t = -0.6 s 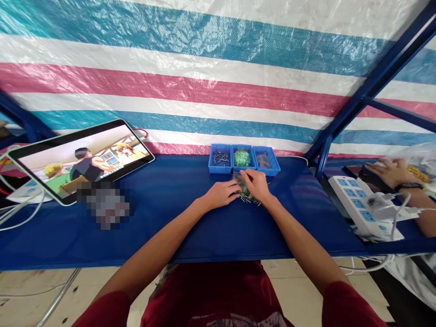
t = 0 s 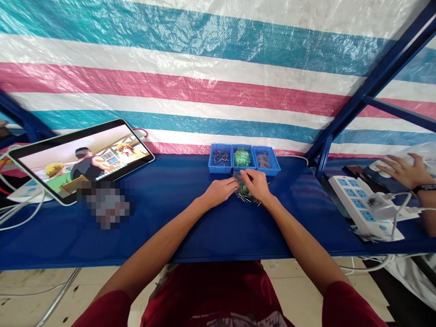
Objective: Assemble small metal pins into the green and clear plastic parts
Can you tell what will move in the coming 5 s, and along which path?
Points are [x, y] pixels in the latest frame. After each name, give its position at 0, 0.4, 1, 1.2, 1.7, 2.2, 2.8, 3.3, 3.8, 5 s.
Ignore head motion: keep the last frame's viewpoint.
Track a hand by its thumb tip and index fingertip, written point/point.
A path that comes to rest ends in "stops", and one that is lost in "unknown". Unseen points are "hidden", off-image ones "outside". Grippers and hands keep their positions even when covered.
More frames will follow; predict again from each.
small green plastic part: hidden [236, 176] [234, 172] [235, 173] [232, 172] [233, 172] [235, 174] [230, 170] [233, 171] [235, 172]
left hand: [237, 188]/[238, 189] [230, 177]/[231, 177] [224, 171]/[225, 173] [230, 176]/[231, 171] [230, 173]/[226, 167] [231, 175]/[226, 182] [233, 176]/[233, 173] [228, 171]/[223, 168] [230, 172]/[226, 170] [231, 174]/[230, 175]
right hand: [241, 172]/[245, 182] [237, 176]/[237, 179] [239, 173]/[239, 176] [238, 174]/[238, 178] [241, 175]/[234, 172] [241, 174]/[236, 168] [240, 173]/[237, 175] [240, 176]/[232, 171] [242, 173]/[235, 167] [240, 173]/[237, 173]

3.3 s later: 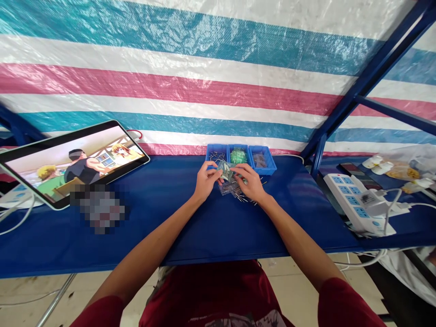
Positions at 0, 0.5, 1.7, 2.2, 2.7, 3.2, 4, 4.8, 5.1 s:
small green plastic part: [226, 170] [230, 171] [231, 172] [230, 174] [229, 173] [241, 151] hidden hidden hidden
left hand: [224, 171]/[219, 168] [226, 173]/[223, 170] [228, 175]/[226, 175] [221, 168]/[224, 172] [226, 173]/[224, 177] [222, 173]/[223, 174] [231, 186]/[231, 181] [231, 188]/[228, 185] [227, 179]/[227, 180]
right hand: [236, 176]/[229, 171] [238, 173]/[232, 167] [236, 173]/[234, 173] [238, 173]/[233, 173] [234, 174]/[235, 178] [246, 151]/[242, 152] [242, 183]/[243, 181] [237, 182]/[236, 183] [236, 176]/[235, 177]

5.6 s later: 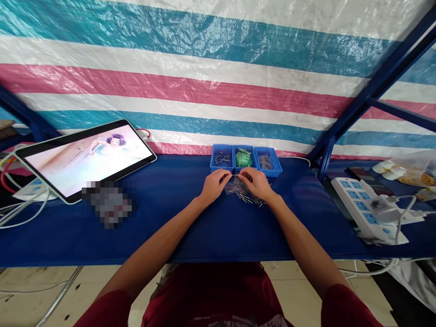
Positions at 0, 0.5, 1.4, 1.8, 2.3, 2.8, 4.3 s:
left hand: [231, 176]/[231, 177] [231, 176]/[231, 176] [230, 174]/[231, 177] [232, 175]/[231, 177] [230, 174]/[234, 173] [232, 176]/[229, 173] [228, 187]/[230, 187]

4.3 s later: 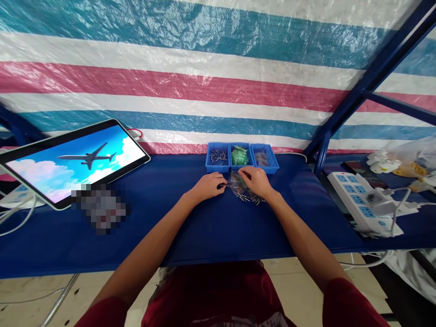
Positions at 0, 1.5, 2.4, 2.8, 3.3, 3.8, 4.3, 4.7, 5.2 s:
left hand: [225, 186]/[227, 186] [227, 172]/[223, 171] [230, 176]/[228, 173] [227, 172]/[228, 173] [227, 174]/[227, 170] [235, 187]/[235, 184] [234, 186]/[235, 187] [229, 176]/[230, 177] [229, 177]/[230, 178]
right hand: [240, 173]/[237, 176] [237, 179]/[232, 174] [241, 176]/[232, 170] [238, 177]/[233, 177] [238, 173]/[238, 176] [249, 168]/[248, 170] [242, 174]/[243, 177] [234, 181]/[234, 178] [234, 179]/[233, 180]

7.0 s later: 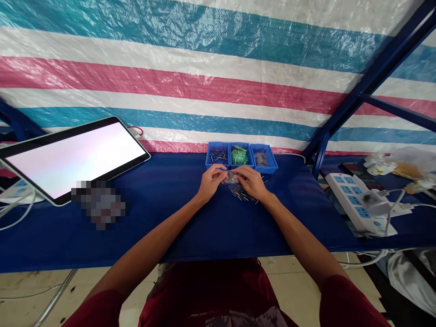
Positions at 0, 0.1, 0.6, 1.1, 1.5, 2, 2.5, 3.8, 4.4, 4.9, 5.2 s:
small clear plastic part: [230, 175] [231, 176] [232, 176] [232, 176] [230, 174] [232, 176] [231, 175] [228, 170] [260, 157] hidden hidden
left hand: [228, 172]/[226, 171] [228, 173]/[228, 173] [230, 176]/[230, 175] [230, 177]/[230, 177] [230, 176]/[224, 168] [231, 177]/[230, 175] [230, 176]/[228, 179] [228, 175]/[225, 166] [229, 174]/[229, 178] [241, 200]/[243, 195] [239, 198]/[241, 197]
right hand: [237, 175]/[231, 173] [237, 175]/[232, 175] [237, 175]/[233, 173] [238, 174]/[234, 175] [236, 178]/[230, 174] [236, 175]/[233, 175] [238, 176]/[230, 168] [235, 178]/[230, 173] [263, 158]/[261, 156] [254, 163]/[250, 161] [250, 165]/[246, 162]

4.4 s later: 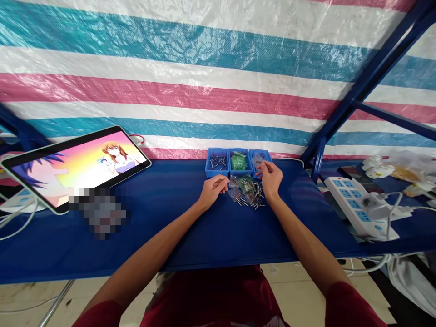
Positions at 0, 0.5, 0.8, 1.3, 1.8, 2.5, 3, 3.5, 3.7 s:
left hand: [228, 180]/[229, 184] [241, 206]/[243, 201] [239, 204]/[241, 202] [239, 201]/[240, 201] [238, 199]/[240, 198] [236, 193]/[234, 196] [226, 180]/[227, 184] stops
right hand: [262, 163]/[260, 161] [253, 168]/[249, 167] [249, 170]/[245, 168] [247, 171]/[243, 169] [246, 172]/[242, 169] [240, 170]/[236, 171] [234, 183]/[233, 182] [236, 180]/[235, 183] [237, 179]/[236, 184]

